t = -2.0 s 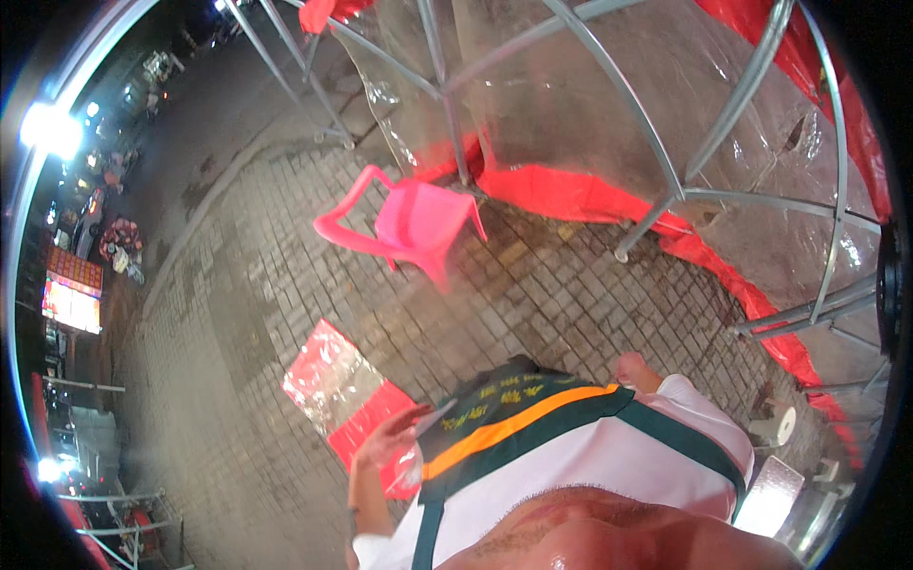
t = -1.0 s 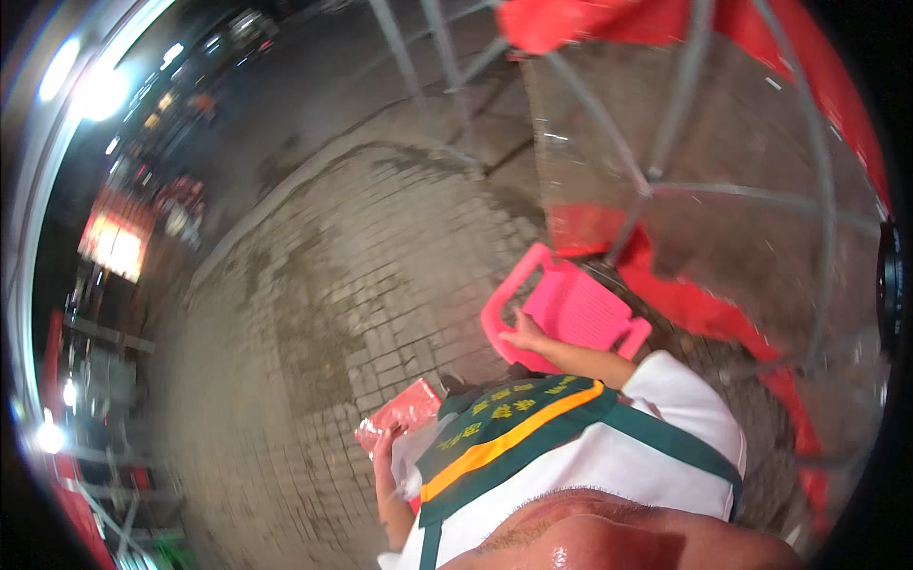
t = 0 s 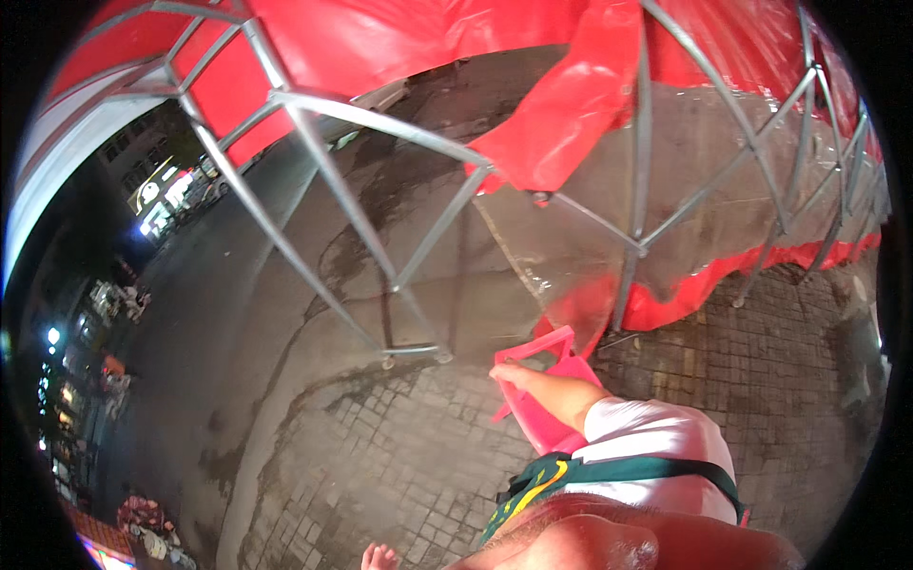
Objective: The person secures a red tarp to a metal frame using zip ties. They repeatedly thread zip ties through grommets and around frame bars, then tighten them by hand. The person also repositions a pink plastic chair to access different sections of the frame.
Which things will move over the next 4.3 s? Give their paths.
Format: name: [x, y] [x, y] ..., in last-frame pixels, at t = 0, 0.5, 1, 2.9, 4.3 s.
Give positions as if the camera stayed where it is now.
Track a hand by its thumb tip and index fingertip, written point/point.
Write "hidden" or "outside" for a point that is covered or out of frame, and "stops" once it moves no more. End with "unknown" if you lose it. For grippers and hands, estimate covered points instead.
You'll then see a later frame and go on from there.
pink plastic chair: [549, 395] [533, 405] [473, 422] [472, 453] [309, 79]
red tarp with clear window and grommets: [685, 164] [685, 164] [685, 164] [685, 164] [323, 89]
left hand: [378, 528]/[381, 526] [345, 559]/[350, 561] [278, 492]/[281, 494] [316, 332]/[321, 326] [261, 72]/[258, 84]
right hand: [491, 378]/[493, 375] [454, 417]/[458, 406] [436, 484]/[432, 465] [444, 481]/[442, 483] [308, 54]/[299, 39]

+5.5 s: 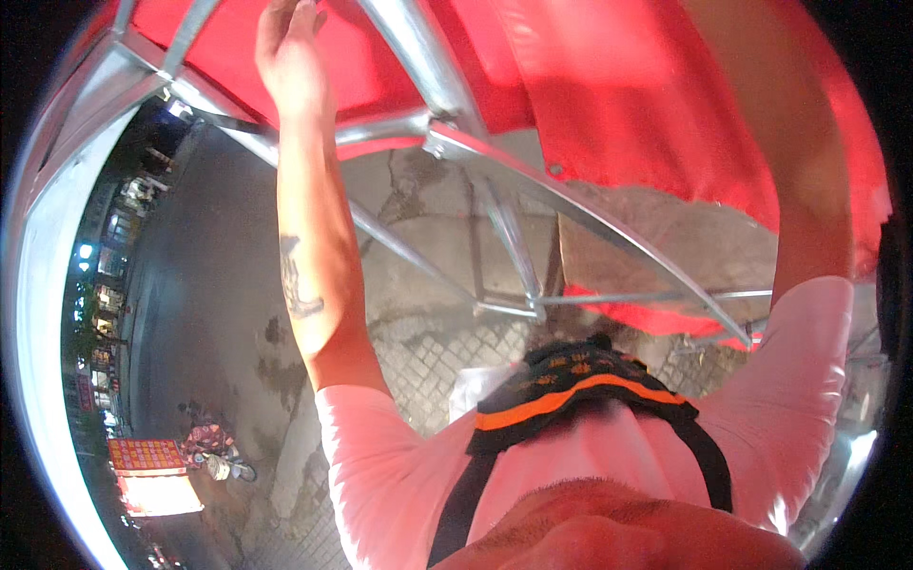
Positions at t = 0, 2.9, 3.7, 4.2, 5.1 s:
red tarp with clear window and grommets: hidden [635, 159] [663, 141] [660, 144] [654, 152]
white zip tie: hidden hidden [416, 336] [216, 186] [314, 88]
left hand: [305, 3]/outside [434, 387]/[432, 381] [378, 330]/[385, 322] [189, 227]/[197, 211] [206, 215]/[212, 200]

